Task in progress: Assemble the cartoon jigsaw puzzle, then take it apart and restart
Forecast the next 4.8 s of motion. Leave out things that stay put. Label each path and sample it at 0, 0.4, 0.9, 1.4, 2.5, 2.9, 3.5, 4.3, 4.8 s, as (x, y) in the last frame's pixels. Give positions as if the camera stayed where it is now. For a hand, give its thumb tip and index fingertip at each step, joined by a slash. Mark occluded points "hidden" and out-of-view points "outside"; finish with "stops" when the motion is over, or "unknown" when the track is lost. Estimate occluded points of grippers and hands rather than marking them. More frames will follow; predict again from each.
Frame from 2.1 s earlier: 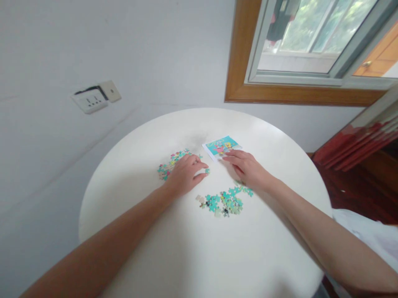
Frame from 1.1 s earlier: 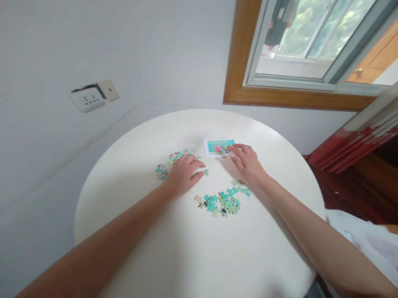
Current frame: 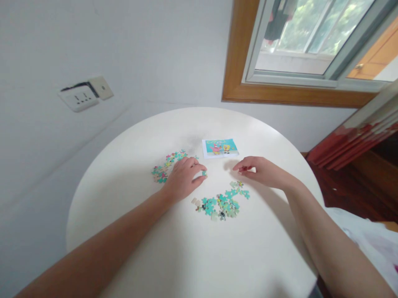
turquoise jigsaw piece: hidden hidden hidden hidden (228, 207) (229, 196) (218, 175) (208, 173) (209, 173)
left hand: (204, 177)/(205, 172) (199, 179)/(205, 170) (201, 187)/(207, 183) (203, 189)/(209, 187) (196, 174)/(199, 171) (197, 176)/(201, 173) (197, 178)/(202, 175) stops
right hand: (243, 172)/(235, 173) (241, 181)/(232, 182) (235, 197)/(226, 203) (226, 208)/(226, 207) (233, 208)/(229, 208) (232, 199)/(230, 202) (222, 173)/(221, 175) (212, 170)/(213, 174) (219, 169)/(212, 169)

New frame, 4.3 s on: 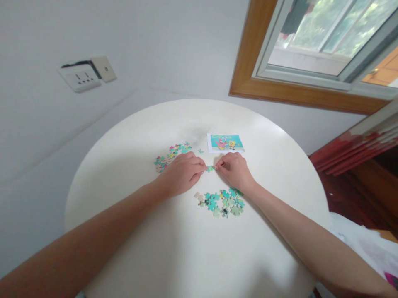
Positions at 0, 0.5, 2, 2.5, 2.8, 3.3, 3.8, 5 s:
green and turquoise jigsaw piece: hidden hidden hidden hidden hidden (245, 187) (245, 184) (222, 169)
left hand: (202, 171)/(208, 172) (202, 171)/(208, 172) (207, 202)/(213, 194) (208, 200)/(213, 196) (204, 191)/(210, 190) (201, 183)/(208, 184) (202, 181)/(208, 182) (204, 178)/(215, 172)
right hand: (217, 165)/(217, 169) (224, 165)/(216, 164) (254, 178)/(245, 179) (251, 192)/(240, 193) (258, 186)/(244, 187) (255, 189)/(243, 190) (252, 185)/(249, 186) (227, 168)/(221, 168)

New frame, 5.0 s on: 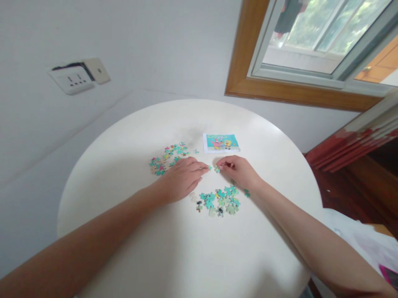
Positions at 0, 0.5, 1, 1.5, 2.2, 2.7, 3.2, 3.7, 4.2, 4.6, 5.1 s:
left hand: (200, 178)/(210, 172) (200, 177)/(210, 172) (200, 178)/(211, 173) (199, 176)/(211, 172) (189, 161)/(198, 156) (191, 167)/(200, 168) (198, 184)/(204, 179) (208, 204)/(213, 197) (205, 197)/(208, 194) stops
right hand: (222, 167)/(217, 168) (218, 165)/(212, 166) (216, 168)/(212, 166) (220, 167)/(212, 165) (241, 155)/(235, 151) (244, 153)/(237, 151) (236, 164)/(230, 164) (235, 201)/(229, 204) (229, 202)/(219, 204) (230, 203)/(221, 205) (229, 202)/(223, 203)

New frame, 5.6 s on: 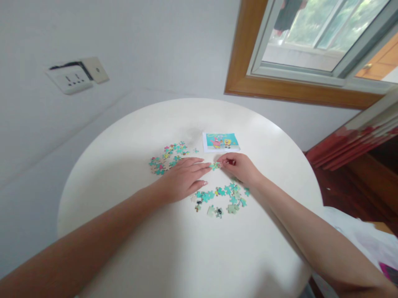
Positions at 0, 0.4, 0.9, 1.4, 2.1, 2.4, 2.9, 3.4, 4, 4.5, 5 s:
teal patterned jigsaw piece: hidden hidden hidden hidden hidden hidden hidden hidden (243, 199) (237, 202) (225, 164)
left hand: (205, 183)/(212, 171) (206, 182)/(212, 170) (201, 171)/(210, 164) (190, 162)/(203, 160) (189, 167)/(202, 169) (190, 167)/(202, 169) (191, 169)/(203, 170) (191, 166)/(201, 163) (194, 170)/(204, 167) (194, 171)/(204, 168) (209, 178)/(218, 169)
right hand: (221, 164)/(217, 164) (220, 164)/(216, 165) (232, 158)/(228, 158) (237, 156)/(234, 156) (229, 168)/(214, 164) (230, 170)/(214, 170) (235, 170)/(218, 170) (254, 192)/(249, 194) (248, 200)/(244, 200) (250, 203)/(244, 210) (229, 164)/(225, 165)

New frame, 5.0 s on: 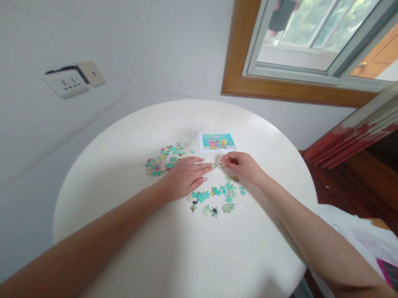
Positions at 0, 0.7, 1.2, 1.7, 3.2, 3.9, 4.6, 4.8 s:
teal patterned jigsaw piece: (221, 164) (218, 165) (217, 164) (236, 168) (247, 164) stops
left hand: (205, 178)/(214, 169) (207, 179)/(215, 169) (207, 178)/(215, 170) (207, 176)/(215, 170) (198, 193)/(200, 192) (189, 186)/(186, 189) (186, 188)/(175, 191) (186, 187)/(176, 192)
right hand: (225, 164)/(221, 165) (222, 162)/(218, 165) (222, 163)/(221, 165) (239, 165)/(236, 167) (224, 191)/(212, 191) (228, 186)/(221, 189) (206, 196)/(201, 191) (205, 195)/(202, 192)

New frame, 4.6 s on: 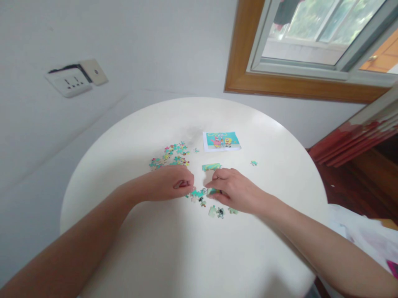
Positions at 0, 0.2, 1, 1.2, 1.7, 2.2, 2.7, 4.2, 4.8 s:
turquoise jigsaw piece: hidden hidden (194, 194) (193, 192) (198, 190) (212, 179) (209, 186) (222, 165) (222, 165)
left hand: (191, 188)/(180, 191) (191, 187)/(181, 192) (188, 194)/(189, 192) (186, 190)/(186, 191) (185, 190)/(190, 189) (190, 188)/(194, 186) (202, 190)/(205, 187) (212, 181)/(221, 172) (213, 182)/(221, 173)
right hand: (211, 196)/(207, 190) (211, 195)/(207, 192) (198, 206)/(197, 200) (193, 206)/(197, 199) (203, 188)/(199, 190) (212, 179)/(211, 183) (213, 187)/(211, 188) (226, 159)/(228, 165) (223, 160)/(226, 164)

